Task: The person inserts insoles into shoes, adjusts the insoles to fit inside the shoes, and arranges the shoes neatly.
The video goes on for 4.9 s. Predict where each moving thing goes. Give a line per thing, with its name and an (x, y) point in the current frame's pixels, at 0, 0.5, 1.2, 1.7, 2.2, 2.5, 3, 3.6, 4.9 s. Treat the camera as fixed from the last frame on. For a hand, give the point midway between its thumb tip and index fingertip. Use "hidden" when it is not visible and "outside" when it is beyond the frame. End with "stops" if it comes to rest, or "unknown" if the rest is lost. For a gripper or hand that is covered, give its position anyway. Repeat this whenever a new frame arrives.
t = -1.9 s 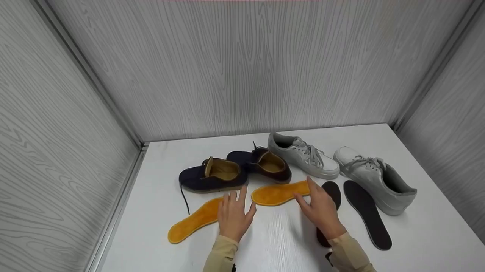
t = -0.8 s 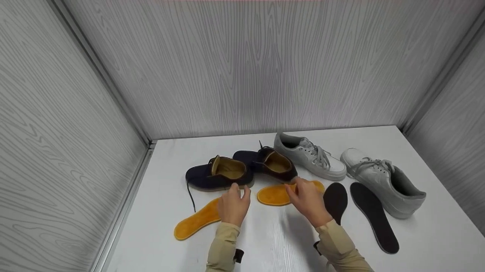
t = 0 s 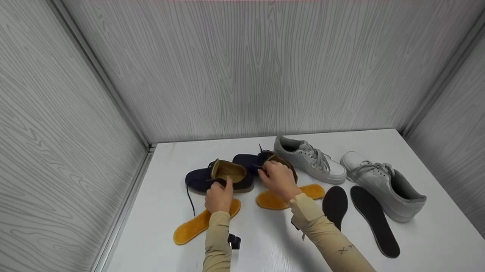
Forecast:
navy suede shoe: (220, 178) (220, 177) (220, 178) (220, 177) (220, 177) (219, 176) (216, 171) (217, 164) (271, 196)
left hand: (225, 181) (222, 178) (225, 180) (225, 179) (225, 179) (225, 179) (219, 176) (215, 171) (254, 204)
right hand: (259, 168) (249, 166) (243, 172) (243, 173) (242, 173) (242, 171) (239, 169) (243, 165) (290, 195)

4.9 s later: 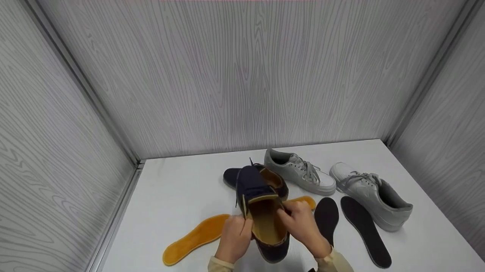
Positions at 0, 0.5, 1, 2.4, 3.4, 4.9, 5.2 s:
navy suede shoe: (261, 212) (277, 235) (283, 248) (266, 247) (268, 239) stops
orange insole: (297, 204) (297, 204) (297, 204) (297, 204) (285, 206) stops
left hand: (246, 220) (258, 250) (266, 264) (250, 261) (250, 250) (252, 243) (237, 234)
right hand: (281, 210) (294, 244) (299, 262) (279, 260) (280, 248) (278, 240) (274, 237)

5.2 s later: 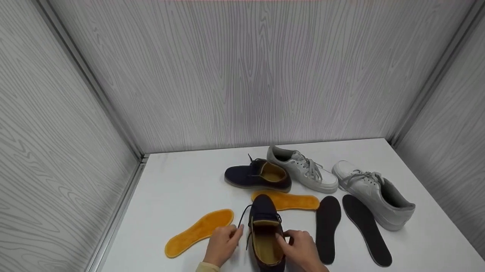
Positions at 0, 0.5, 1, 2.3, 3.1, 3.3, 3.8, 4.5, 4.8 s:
navy suede shoe: (267, 232) (268, 232) (269, 230) (270, 229) (273, 224) stops
orange insole: (199, 231) (201, 231) (201, 231) (225, 230) (263, 239) (266, 241) (270, 250) stops
left hand: (238, 229) (208, 221) (206, 219) (223, 212) (259, 227) (262, 229) (269, 247) (261, 243) (258, 239)
right hand: (275, 232) (279, 226) (278, 230) (276, 226) (264, 233) (265, 233) (270, 252) (275, 247) (273, 247)

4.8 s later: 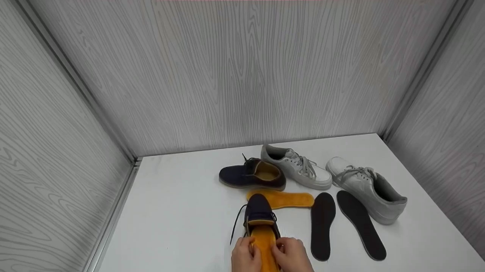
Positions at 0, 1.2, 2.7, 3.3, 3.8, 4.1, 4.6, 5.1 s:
orange insole: (265, 252) (265, 247) (264, 246) (264, 244) (265, 243) (264, 239) stops
left hand: (254, 239) (254, 240) (253, 237) (256, 240) (257, 240) (261, 247) (266, 256) (267, 261)

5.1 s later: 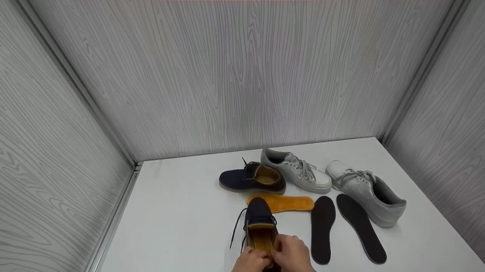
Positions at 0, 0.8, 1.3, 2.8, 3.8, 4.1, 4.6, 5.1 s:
left hand: (267, 265) (267, 257) (248, 241) (248, 243) (248, 244) (247, 243) (247, 244) (250, 241)
right hand: (272, 246) (273, 242) (271, 233) (271, 238) stops

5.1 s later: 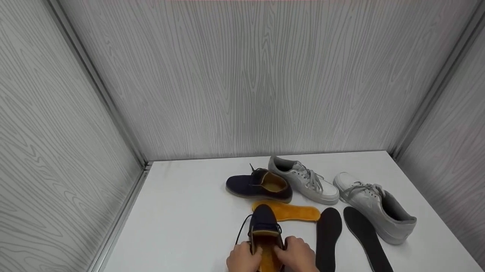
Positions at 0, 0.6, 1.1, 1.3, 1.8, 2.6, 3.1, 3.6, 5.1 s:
navy suede shoe: (266, 240) (265, 239) (252, 233) (246, 232) (221, 227) (214, 222) (213, 222) (214, 222) (212, 219)
orange insole: (268, 258) (266, 255) (255, 250) (247, 248) (220, 237) (212, 227) stops
left hand: (254, 247) (252, 247) (239, 241) (231, 238) (206, 227) (199, 218) (198, 218) (198, 217) (243, 186)
right hand: (277, 246) (274, 244) (265, 238) (257, 236) (231, 226) (222, 218) (222, 220) (222, 220) (276, 181)

